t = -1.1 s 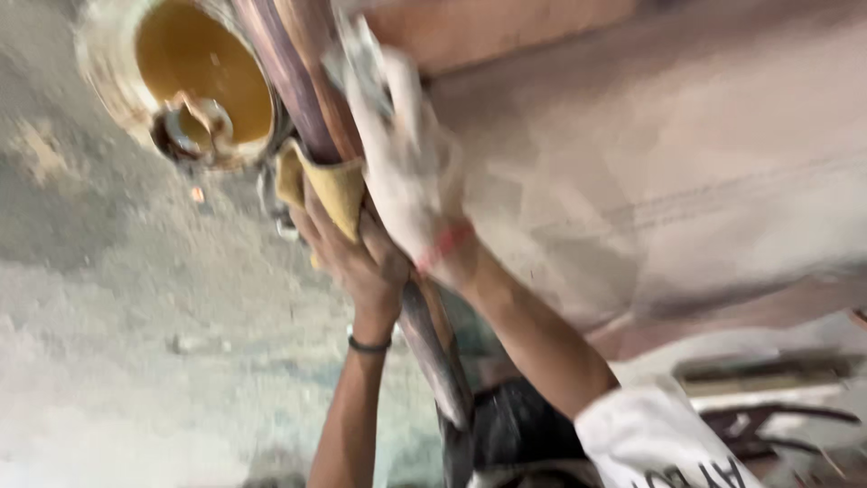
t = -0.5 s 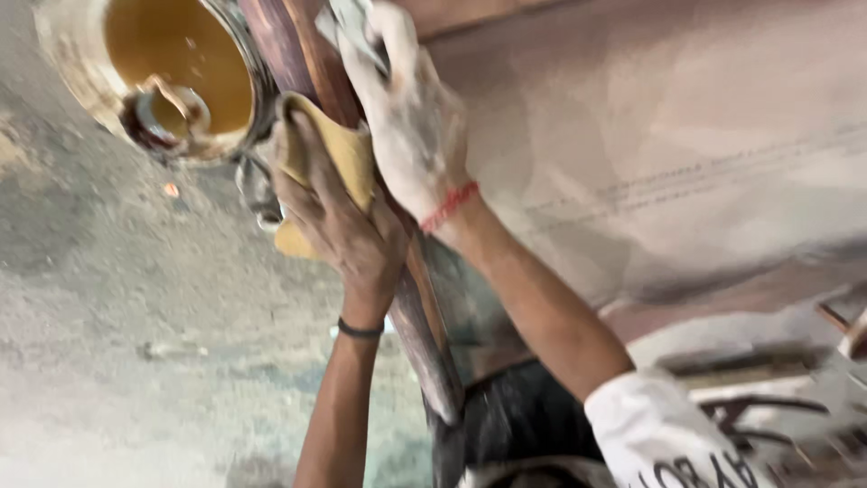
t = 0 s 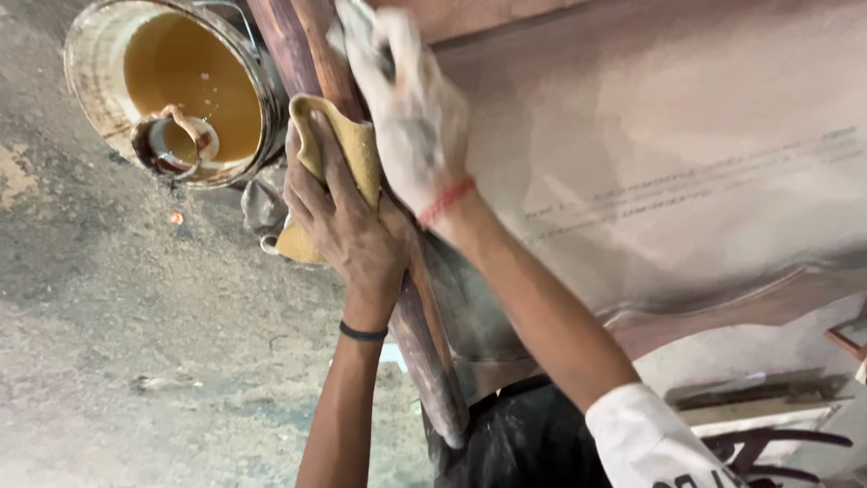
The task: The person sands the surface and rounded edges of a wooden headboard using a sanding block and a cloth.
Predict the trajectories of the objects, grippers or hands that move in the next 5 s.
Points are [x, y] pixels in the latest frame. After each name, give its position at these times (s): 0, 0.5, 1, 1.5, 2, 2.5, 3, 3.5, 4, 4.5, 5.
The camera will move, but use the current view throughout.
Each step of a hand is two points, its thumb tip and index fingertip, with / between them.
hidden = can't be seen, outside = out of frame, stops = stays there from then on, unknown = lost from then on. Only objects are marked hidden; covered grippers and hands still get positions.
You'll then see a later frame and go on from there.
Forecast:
yellow cloth: [335, 163] [329, 140] [342, 126] [353, 93] [318, 53] [363, 139] [381, 218] [360, 240] [363, 237] [368, 173] [359, 101]
grey sandpaper block: [360, 35] [418, 107] [464, 164] [492, 180] [495, 176] [495, 176] [498, 175] [333, 14] [350, 47] [427, 67] [498, 141]
left hand: [370, 173]/[315, 123] [370, 172]/[316, 118] [374, 107]/[300, 50] [415, 69]/[350, 2] [396, 41]/outside [417, 104]/[371, 72] [402, 215]/[379, 161] [419, 229]/[333, 205] [425, 224]/[339, 203] [395, 183]/[335, 127] [374, 87]/[351, 32]
right hand: [375, 79]/[350, 35] [362, 68]/[352, 39] [482, 205]/[455, 160] [493, 219]/[481, 178] [492, 216]/[482, 177] [491, 213]/[484, 175] [491, 205]/[491, 176] [355, 85]/[347, 20] [373, 107]/[349, 42] [451, 126]/[447, 72] [503, 173]/[503, 140]

